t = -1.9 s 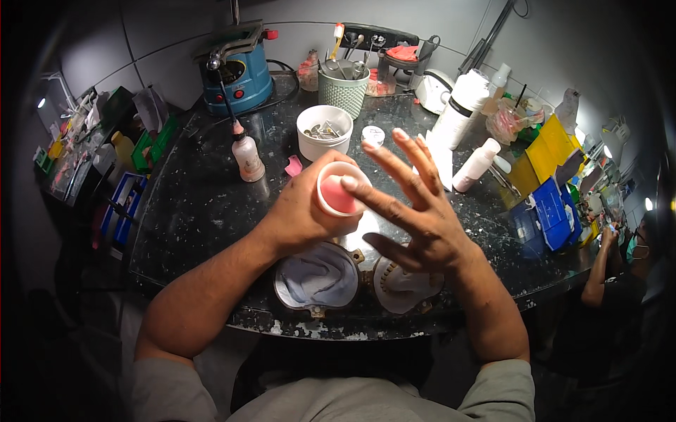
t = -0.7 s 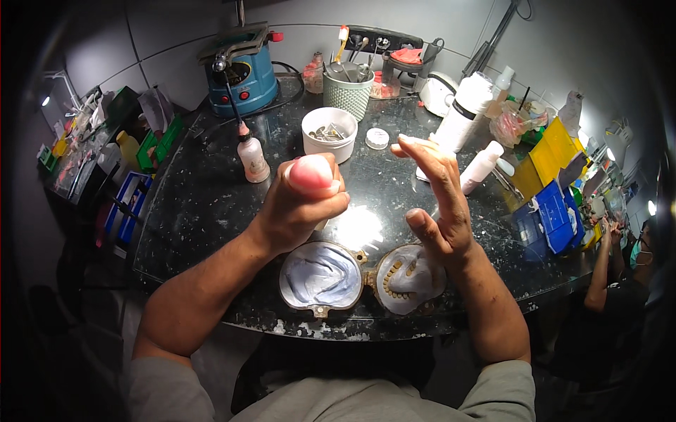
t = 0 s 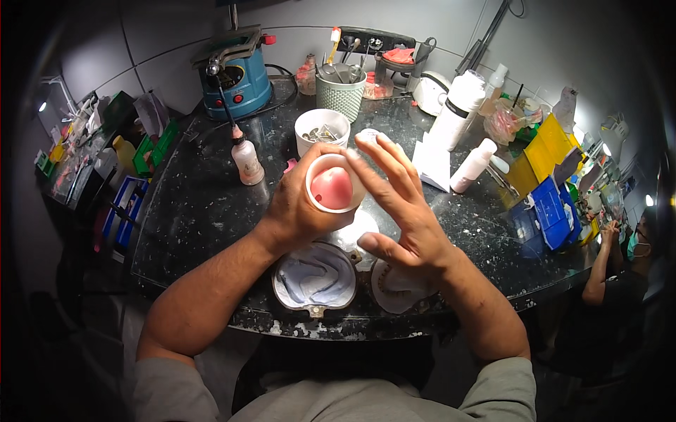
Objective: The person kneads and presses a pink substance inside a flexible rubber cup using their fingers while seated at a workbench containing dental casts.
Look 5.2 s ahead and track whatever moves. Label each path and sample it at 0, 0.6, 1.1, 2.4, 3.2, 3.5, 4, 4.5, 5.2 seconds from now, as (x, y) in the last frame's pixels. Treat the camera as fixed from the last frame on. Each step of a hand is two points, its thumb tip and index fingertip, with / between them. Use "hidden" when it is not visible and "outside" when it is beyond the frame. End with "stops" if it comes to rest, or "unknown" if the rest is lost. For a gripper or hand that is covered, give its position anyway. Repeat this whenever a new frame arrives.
white flexible rubber mixing cup: (334, 185) (311, 184) (334, 184) (316, 181) (335, 189) (341, 191) (325, 188) (331, 180) (351, 202)
pink acrylic dough: (332, 188) (307, 179) (328, 185) (313, 179) (335, 191) (341, 195) (321, 191) (325, 182) (348, 205)
left hand: (356, 204)/(348, 156) (345, 202)/(325, 193) (359, 204)/(352, 166) (353, 209)/(329, 185) (359, 219)/(358, 168) (363, 216)/(356, 165) (352, 210)/(338, 187) (354, 204)/(343, 162) (364, 231)/(365, 175)
right hand: (349, 247)/(345, 161) (404, 200)/(401, 130) (363, 242)/(361, 165) (411, 196)/(409, 122) (344, 263)/(310, 224) (388, 206)/(357, 164) (448, 176)/(397, 126) (383, 214)/(373, 162) (373, 196)/(373, 135)

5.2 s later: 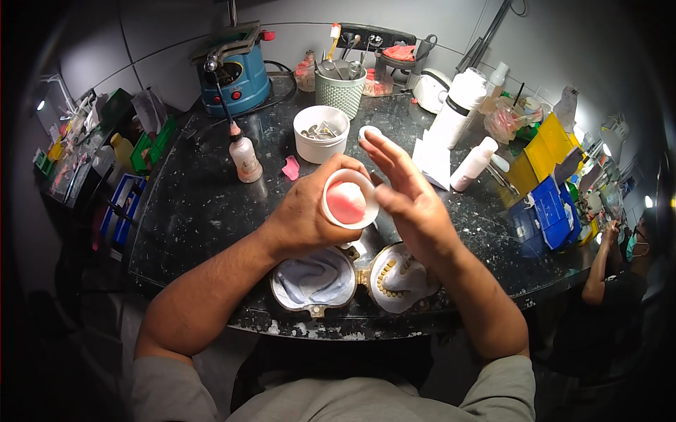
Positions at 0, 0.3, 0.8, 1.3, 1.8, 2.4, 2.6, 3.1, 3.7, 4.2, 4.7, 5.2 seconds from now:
white flexible rubber mixing cup: (350, 199) (344, 201) (313, 180) (326, 179) (344, 199) (347, 199) (347, 204) (349, 207) (337, 188) (318, 166) (306, 153) (310, 158)
pink acrylic dough: (346, 203) (340, 203) (307, 174) (339, 163) (342, 199) (348, 205) (348, 210) (349, 211) (336, 194) (318, 167) (302, 152) (303, 161)
left hand: (362, 229)/(364, 172) (363, 225)/(366, 178) (348, 204)/(327, 185) (359, 198)/(347, 150) (365, 216)/(346, 152) (361, 224)/(360, 151) (361, 226)/(372, 162) (364, 232)/(373, 169) (363, 220)/(365, 146) (342, 191)/(332, 147) (337, 176)/(326, 146) (338, 178)/(328, 132)
right hand: (371, 193)/(372, 132) (350, 198)/(362, 140) (424, 152)/(395, 127) (386, 193)/(386, 140) (364, 226)/(343, 175) (384, 185)/(383, 133) (384, 181)/(381, 137) (374, 182)/(380, 157) (383, 173)/(388, 163) (583, 283)/(599, 262) (485, 317)/(477, 298) (482, 322)/(476, 308)

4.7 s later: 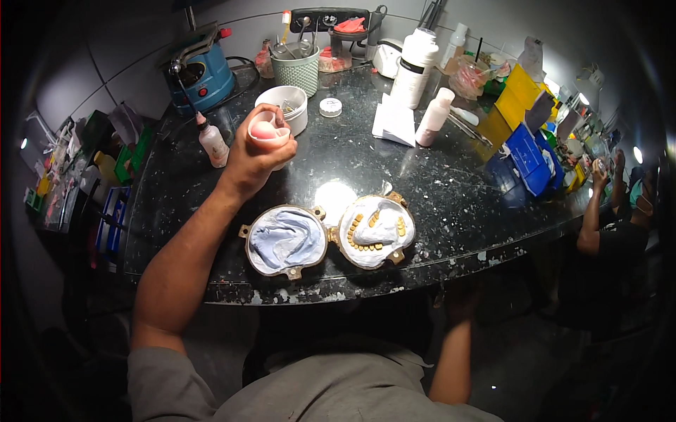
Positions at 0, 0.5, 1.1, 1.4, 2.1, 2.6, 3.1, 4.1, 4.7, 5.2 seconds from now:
white flexible rubber mixing cup: (268, 131) (273, 134) (263, 140) (263, 138) (289, 148) (300, 155) (305, 163) (283, 159) (295, 157) (300, 161)
pink acrylic dough: (264, 131) (267, 139) (257, 136) (261, 130) (281, 154) (294, 162) (301, 166) (279, 157) (290, 156) (296, 165)
left hand: (300, 146)/(286, 122) (301, 149)/(286, 109) (292, 145)/(270, 141) (299, 150)/(272, 143) (316, 165)/(300, 122) (316, 173)/(305, 135) (322, 182)/(318, 144) (319, 175)/(302, 162) (325, 173)/(313, 130) (326, 182)/(315, 141)
right hand: (480, 275)/(469, 257) (477, 281)/(469, 267) (456, 300)/(444, 294) (427, 323)/(427, 317) (460, 275)/(469, 222) (328, 120)/(329, 105) (305, 140)/(314, 95) (324, 122)/(315, 101) (311, 151)/(286, 122) (306, 144)/(298, 109)

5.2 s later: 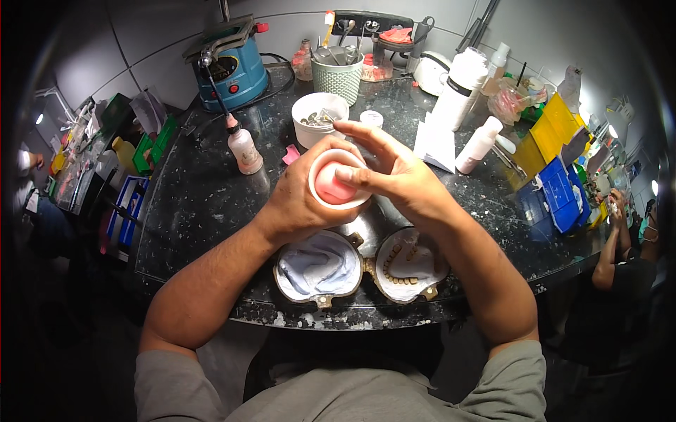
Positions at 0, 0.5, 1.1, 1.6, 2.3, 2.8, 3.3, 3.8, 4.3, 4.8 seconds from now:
white flexible rubber mixing cup: (339, 180) (309, 169) (338, 177) (331, 176) (322, 166) (333, 172) (334, 172) (339, 181) (332, 171) (324, 168)
pink acrylic dough: (335, 184) (306, 162) (333, 181) (328, 178) (336, 158) (340, 166) (331, 176) (339, 179) (332, 172) (325, 169)
left hand: (365, 206)/(358, 161) (344, 192)/(316, 172) (362, 202)/(355, 154) (362, 202)/(349, 160) (357, 188)/(341, 136) (365, 197)/(342, 142) (365, 195)/(347, 129) (364, 201)/(352, 140) (364, 190)/(351, 137) (355, 187)/(343, 156)
right hand: (351, 166)/(340, 121) (391, 116)/(358, 104) (341, 162)/(345, 116) (343, 162)/(338, 124) (372, 164)/(350, 129) (359, 172)/(338, 140) (363, 171)/(342, 128) (338, 196)/(330, 123) (341, 209)/(328, 122) (353, 194)/(357, 107)

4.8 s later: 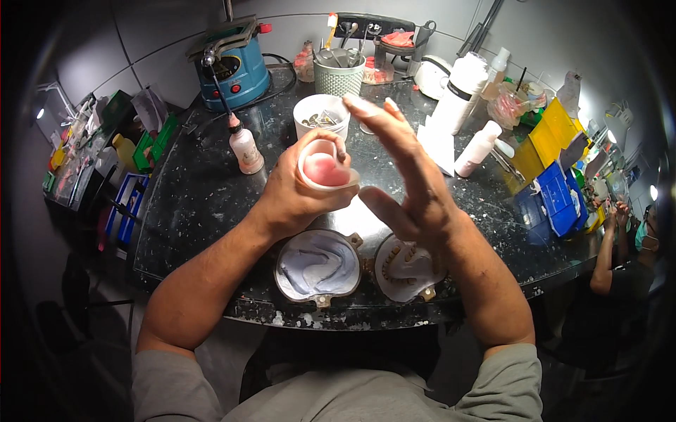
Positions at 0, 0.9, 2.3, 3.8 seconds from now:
white flexible rubber mixing cup: (325, 169) (337, 177) (342, 183) (323, 166)
pink acrylic dough: (326, 170) (342, 174) (340, 188) (322, 171)
left hand: (356, 188)/(344, 157) (362, 207)/(351, 144) (364, 206)/(361, 167) (359, 187)/(336, 133)
right hand: (354, 195)/(360, 108) (354, 187)/(355, 112) (335, 176)/(359, 106) (347, 193)/(317, 150)

